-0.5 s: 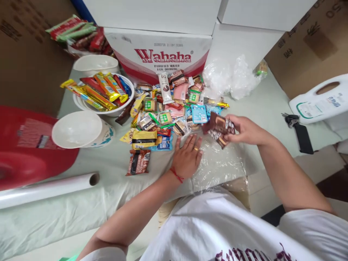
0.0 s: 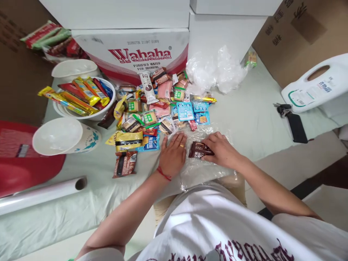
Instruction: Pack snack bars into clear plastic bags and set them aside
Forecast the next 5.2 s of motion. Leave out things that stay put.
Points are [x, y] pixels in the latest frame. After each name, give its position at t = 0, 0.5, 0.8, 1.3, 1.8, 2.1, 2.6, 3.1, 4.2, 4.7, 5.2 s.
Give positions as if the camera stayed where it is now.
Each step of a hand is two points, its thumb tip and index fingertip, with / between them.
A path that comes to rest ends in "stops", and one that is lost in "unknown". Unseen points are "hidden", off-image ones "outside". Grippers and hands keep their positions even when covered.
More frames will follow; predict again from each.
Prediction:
brown snack bar with printed picture: [200, 150] [199, 153] [212, 150] [214, 171] [216, 143] [199, 150] [200, 150] [203, 151] hidden hidden hidden
left hand: [185, 148]/[188, 136] [188, 148]/[188, 135] [190, 149]/[187, 135] [191, 150]/[187, 135] [199, 163]/[187, 137] stops
right hand: [203, 158]/[200, 142] [202, 159]/[198, 147] [215, 155]/[208, 144] [217, 174]/[209, 171] [216, 154]/[209, 141] [201, 158]/[198, 144] [203, 156]/[198, 144] [205, 156]/[199, 143] [88, 125]/[84, 128] [97, 121]/[91, 118] [92, 120]/[97, 121]

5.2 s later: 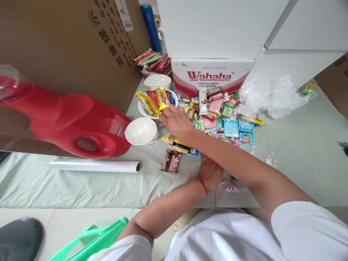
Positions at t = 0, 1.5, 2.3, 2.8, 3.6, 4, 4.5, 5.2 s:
dark maroon snack bar: hidden [250, 169] [244, 173] [242, 170] [246, 169] [246, 169] [251, 169] [246, 167]
clear plastic wrap sheet: [247, 165] [247, 165] [247, 165] [247, 165] [247, 175] [246, 164] stops
right hand: [162, 119]/[162, 120] [263, 168]/[261, 173] [251, 185]/[249, 167] [249, 178]/[243, 160] [279, 195]/[269, 193] [272, 166]/[270, 169] [269, 154]/[266, 153] [240, 147]/[238, 146]

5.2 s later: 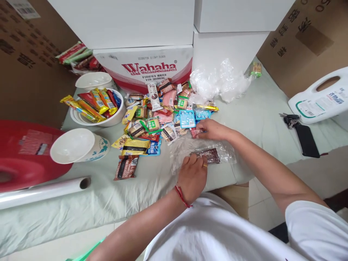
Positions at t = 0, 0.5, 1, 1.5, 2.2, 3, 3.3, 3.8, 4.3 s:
dark maroon snack bar: [207, 156] [203, 157] [202, 159] [200, 161] [210, 153] [203, 154] [199, 154] [203, 154] [210, 146]
clear plastic wrap sheet: [203, 152] [202, 155] [201, 159] [201, 160] [211, 154] [195, 151] [198, 155] [203, 154] [210, 146]
left hand: [201, 166]/[205, 157] [200, 169]/[203, 165] [160, 138]/[164, 139] [179, 169]/[173, 171] [198, 166]/[206, 153] [200, 166]/[208, 153] [187, 165]/[187, 148] [201, 172]/[204, 154] [211, 153]/[211, 148]
right hand: [197, 137]/[197, 137] [212, 163]/[199, 162] [212, 171]/[198, 171] [204, 178]/[195, 162] [222, 145]/[221, 136] [200, 150]/[199, 152] [195, 162]/[194, 150] [219, 167]/[212, 162] [225, 156]/[216, 150]

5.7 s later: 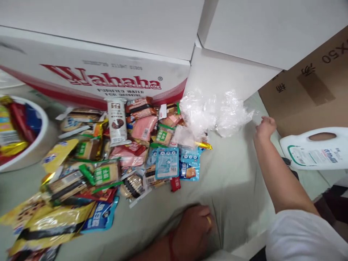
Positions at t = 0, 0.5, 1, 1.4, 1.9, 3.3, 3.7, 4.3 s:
clear plastic wrap sheet: [185, 136] [190, 127] [195, 180] [227, 182] [239, 203] [185, 204] [200, 198] [196, 213]
crumpled clear plastic wrap: hidden hidden [180, 173] [162, 181] [183, 134] [195, 154] stops
left hand: [210, 231]/[208, 236] [207, 226]/[212, 237] [148, 229]/[167, 200] outside/[131, 231] [180, 154]/[170, 150] [161, 242]/[156, 223] [152, 239]/[147, 222] outside/[155, 247]

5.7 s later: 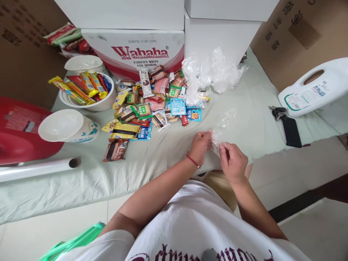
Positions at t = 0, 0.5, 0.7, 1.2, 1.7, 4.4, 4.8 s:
clear plastic wrap sheet: [220, 134] [227, 141] [225, 143] [215, 144] [200, 144] [177, 153] [182, 152]
left hand: [214, 130]/[210, 135] [224, 147]/[217, 146] [219, 141]/[213, 145] [207, 134]/[205, 141] [193, 134]/[187, 136] unknown
right hand: [221, 147]/[220, 147] [225, 159]/[224, 159] [230, 154]/[229, 155] [230, 150]/[232, 147] [213, 136]/[214, 137] [156, 184]/[149, 179] [176, 196]/[169, 195]

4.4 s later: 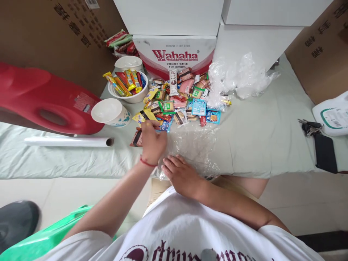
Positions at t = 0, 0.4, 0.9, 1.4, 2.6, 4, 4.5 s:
clear plastic wrap sheet: [190, 151] [196, 150] stops
pink snack packet: [186, 86] [186, 86] [186, 86] [186, 86] hidden [194, 74] [215, 70]
right hand: [169, 175]/[163, 168] [186, 190]/[179, 187] [221, 161]/[221, 163] [185, 150]/[185, 136] unknown

